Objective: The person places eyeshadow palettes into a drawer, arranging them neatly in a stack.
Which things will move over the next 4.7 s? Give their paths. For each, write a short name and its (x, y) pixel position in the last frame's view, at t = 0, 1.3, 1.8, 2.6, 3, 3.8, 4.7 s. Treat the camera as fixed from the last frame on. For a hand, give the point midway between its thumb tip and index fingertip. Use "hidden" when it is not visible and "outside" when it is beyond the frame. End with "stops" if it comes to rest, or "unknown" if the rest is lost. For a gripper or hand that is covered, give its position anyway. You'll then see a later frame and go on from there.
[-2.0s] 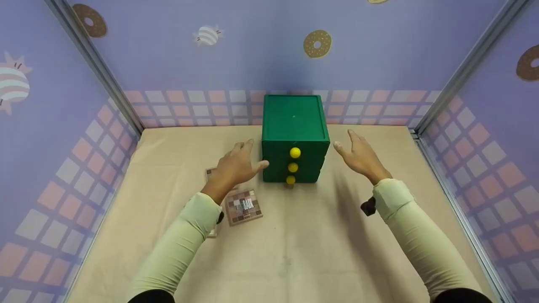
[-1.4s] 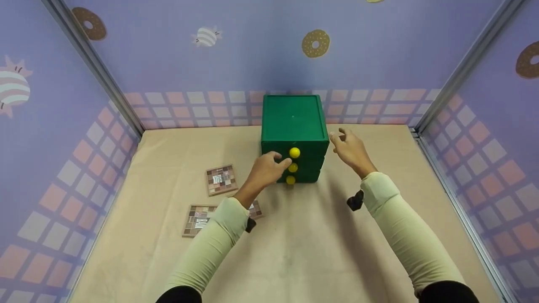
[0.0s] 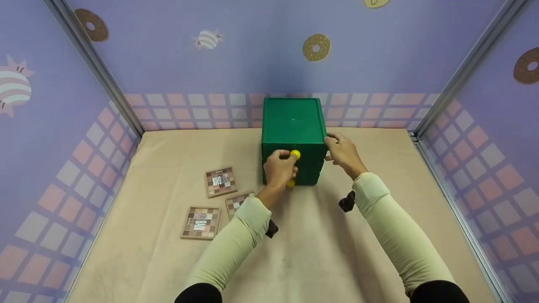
green drawer with yellow knob: (295, 151) (296, 161) (297, 160) (297, 171) (297, 175) stops
left hand: (291, 152) (290, 168) (293, 168) (294, 186) (293, 195) (241, 199) (211, 218)

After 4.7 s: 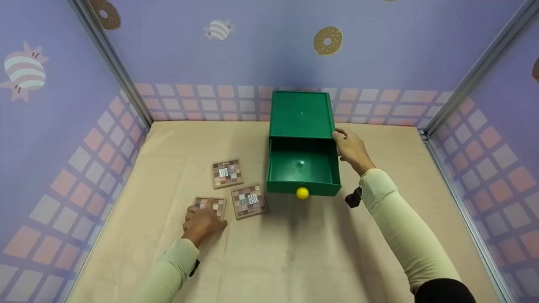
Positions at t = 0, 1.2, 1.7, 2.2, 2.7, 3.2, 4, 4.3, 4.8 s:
square eyeshadow palette: (208, 211) (212, 186) (227, 162) (257, 146) (284, 151) (296, 156) (291, 166) stops
left hand: (217, 208) (217, 181) (231, 162) (257, 150) (282, 157) (294, 162) (295, 161) (287, 152) (262, 153)

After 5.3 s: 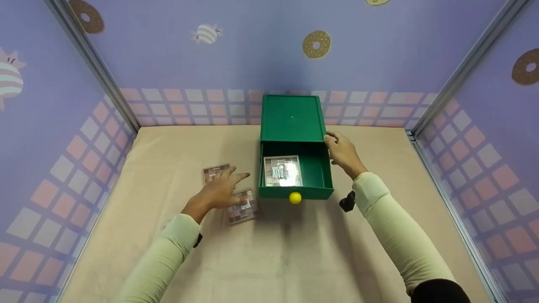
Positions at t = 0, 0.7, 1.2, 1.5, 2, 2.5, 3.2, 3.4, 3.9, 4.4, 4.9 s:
square eyeshadow palette: (242, 207) (242, 207) (242, 206) (241, 206) (242, 206) (238, 197) (225, 169) (230, 164) (258, 158) (280, 162) (285, 167)
left hand: (245, 184) (242, 208) (240, 209) (240, 208) (239, 209) (234, 199) (224, 173) (230, 169) (255, 165) (275, 165) (280, 166)

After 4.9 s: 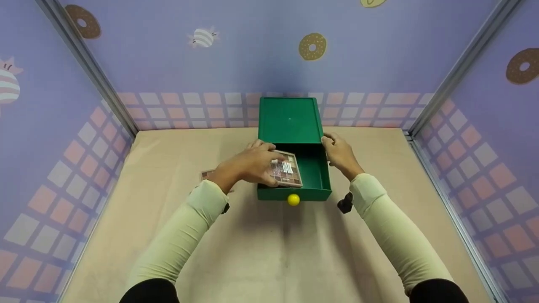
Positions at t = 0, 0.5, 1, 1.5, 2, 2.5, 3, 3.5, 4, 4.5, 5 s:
square eyeshadow palette: (208, 175) (208, 175) (208, 175) (208, 175) (208, 175) (219, 178) (220, 180) (221, 181) (222, 179) (221, 170) (229, 161)
left hand: (278, 168) (278, 167) (251, 159) (229, 169) (222, 178) (218, 183) (217, 183) (219, 183) (218, 180) (217, 173) (227, 165)

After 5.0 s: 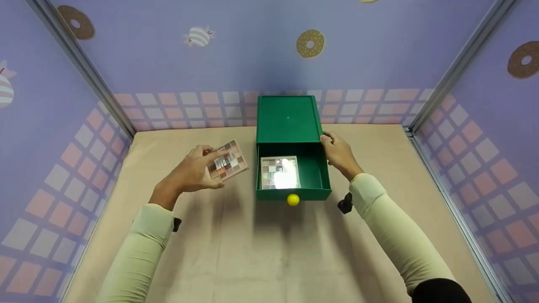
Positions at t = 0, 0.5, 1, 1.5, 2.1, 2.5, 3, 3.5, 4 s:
square eyeshadow palette: (226, 162) (248, 161) (273, 163) (282, 169) stops
left hand: (225, 165) (246, 166) (268, 166) (277, 170) (278, 165) (271, 162) (278, 193) (284, 199) (287, 199)

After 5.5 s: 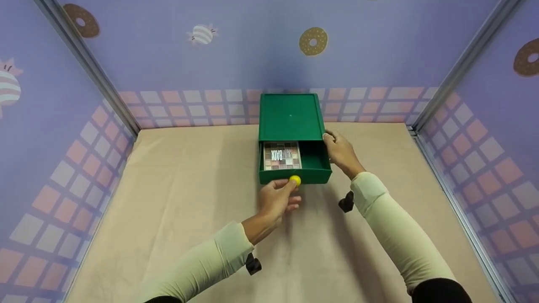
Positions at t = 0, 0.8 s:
green drawer with yellow knob: (295, 166) (294, 155)
left hand: (290, 178) (289, 160)

